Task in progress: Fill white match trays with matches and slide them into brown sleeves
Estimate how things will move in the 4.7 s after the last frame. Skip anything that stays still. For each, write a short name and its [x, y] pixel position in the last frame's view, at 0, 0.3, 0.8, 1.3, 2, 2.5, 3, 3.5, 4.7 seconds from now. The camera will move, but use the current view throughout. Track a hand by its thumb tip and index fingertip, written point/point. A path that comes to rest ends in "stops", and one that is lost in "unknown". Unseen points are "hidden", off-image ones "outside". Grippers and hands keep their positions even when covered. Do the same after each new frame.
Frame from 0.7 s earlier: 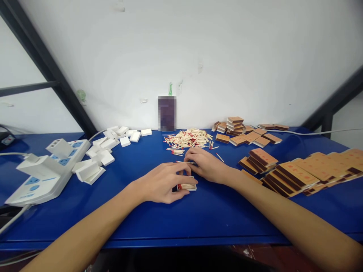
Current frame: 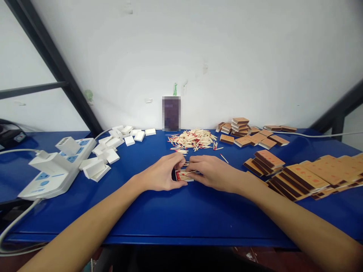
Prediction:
small bunch of matches: [189, 165] [189, 165] [189, 165] [189, 165] [189, 165] [189, 165] [192, 164] [191, 167] [198, 165]
left hand: [189, 184]/[181, 171] [189, 184]/[178, 174] [182, 178]/[181, 171] [185, 185]/[187, 173] [185, 183]/[187, 174] [189, 182]/[187, 177] [188, 174]/[186, 172] [182, 163]/[181, 166] [187, 186]/[184, 167]
right hand: [189, 174]/[189, 176] [185, 176]/[180, 176] [195, 176]/[199, 175] [200, 179]/[203, 184] [194, 177]/[198, 181] [189, 176]/[193, 177] [193, 166]/[186, 163] [195, 168]/[190, 166] [200, 169]/[200, 164]

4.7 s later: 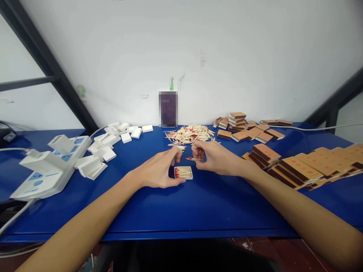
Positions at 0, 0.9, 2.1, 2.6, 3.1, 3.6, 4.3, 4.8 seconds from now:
white match tray: [184, 173] [186, 171] [185, 167] [185, 167] [181, 161] [183, 162] [184, 166] [185, 167]
small bunch of matches: [194, 159] [185, 167] hidden hidden hidden hidden hidden hidden
left hand: [184, 181]/[181, 162] [184, 180]/[181, 167] [182, 172]/[180, 169] [183, 172]/[179, 169] [177, 166]/[178, 162] [180, 168]/[184, 161] [181, 170]/[188, 164] [184, 173]/[191, 162]
right hand: [197, 164]/[197, 159] [190, 164]/[187, 166] [206, 176]/[191, 169] [206, 176]/[189, 169] [196, 169]/[199, 157] [196, 170]/[201, 162] [197, 172]/[200, 164] [195, 174]/[197, 166]

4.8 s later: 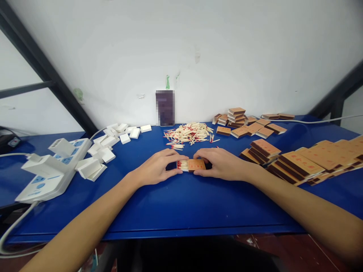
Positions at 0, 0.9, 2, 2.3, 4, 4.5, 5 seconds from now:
brown matchbox sleeve: [196, 165] [189, 175] [270, 130] [262, 136] hidden hidden hidden
white match tray: [146, 128] [146, 128] [146, 128] [146, 128] [146, 128] [145, 125] [170, 172]
brown matchbox sleeve: hidden hidden hidden hidden hidden [264, 117] [214, 144]
left hand: [183, 172]/[189, 160] [190, 193]/[186, 166] [202, 169]/[205, 166] [237, 157]/[240, 147] [187, 153]/[189, 149] [148, 129]/[147, 128] [175, 176]/[175, 170]
right hand: [194, 172]/[197, 164] [190, 185]/[188, 171] [257, 142]/[258, 134] [249, 147]/[245, 136] unknown

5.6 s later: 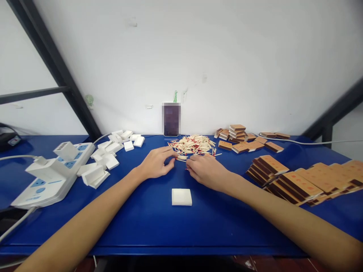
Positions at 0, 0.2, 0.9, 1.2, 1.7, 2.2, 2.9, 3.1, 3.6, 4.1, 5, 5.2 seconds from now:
single red-tipped match: [199, 168] [199, 168] [199, 168] [199, 168] [182, 174] hidden hidden hidden hidden hidden hidden hidden
small bunch of matches: [181, 158] [181, 158] [183, 167] [183, 167] [182, 168] [183, 167] [183, 166] [183, 166] [183, 166] [183, 171] [183, 174] [183, 174]
left hand: [173, 160]/[178, 159] [169, 159]/[174, 158] [171, 163]/[176, 163] [174, 165]/[178, 165] [174, 165]/[177, 166] [173, 166]/[177, 167] [173, 166]/[178, 166] [174, 167]/[180, 166] [174, 166]/[180, 166] [174, 167]/[179, 167] [174, 169]/[183, 169] [172, 169]/[183, 171]
right hand: [188, 168]/[189, 169] [180, 161]/[179, 158] [205, 161]/[199, 159] [201, 165]/[196, 162] [185, 175]/[180, 169] [184, 178]/[179, 171] [184, 177]/[178, 168] [184, 177]/[179, 168] [184, 177]/[178, 169] [185, 176]/[180, 166] [187, 176]/[183, 171] [187, 176]/[183, 172]

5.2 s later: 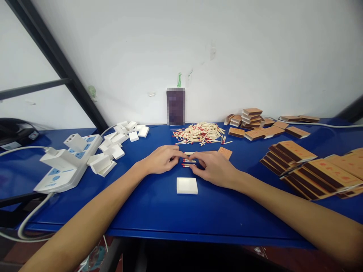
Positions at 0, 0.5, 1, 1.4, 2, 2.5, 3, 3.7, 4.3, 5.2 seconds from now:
small bunch of matches: [188, 163] [189, 164] [190, 165] [189, 165] [190, 166] [189, 167] [189, 172] stops
left hand: [177, 158]/[188, 160] [177, 159]/[189, 162] [177, 159]/[188, 158] [178, 157]/[186, 155] [181, 164]/[183, 160] [184, 164]/[184, 159] [178, 151]/[177, 153] [178, 153]/[180, 152] [177, 154]/[182, 153] [177, 154]/[182, 154]

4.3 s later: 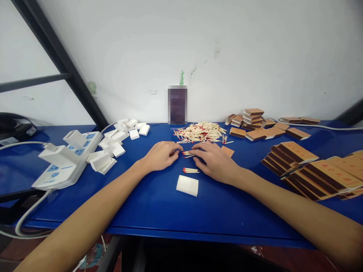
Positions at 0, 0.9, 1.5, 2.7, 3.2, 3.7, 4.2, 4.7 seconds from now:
small bunch of matches: [189, 153] [189, 154] [190, 158] [189, 167] stops
right hand: [195, 158]/[187, 154] [196, 158]/[188, 154] [193, 158]/[188, 150] [196, 158]/[186, 157] [196, 155]/[188, 153] [194, 156]/[189, 156] [193, 158]/[186, 157] [193, 158]/[190, 161]

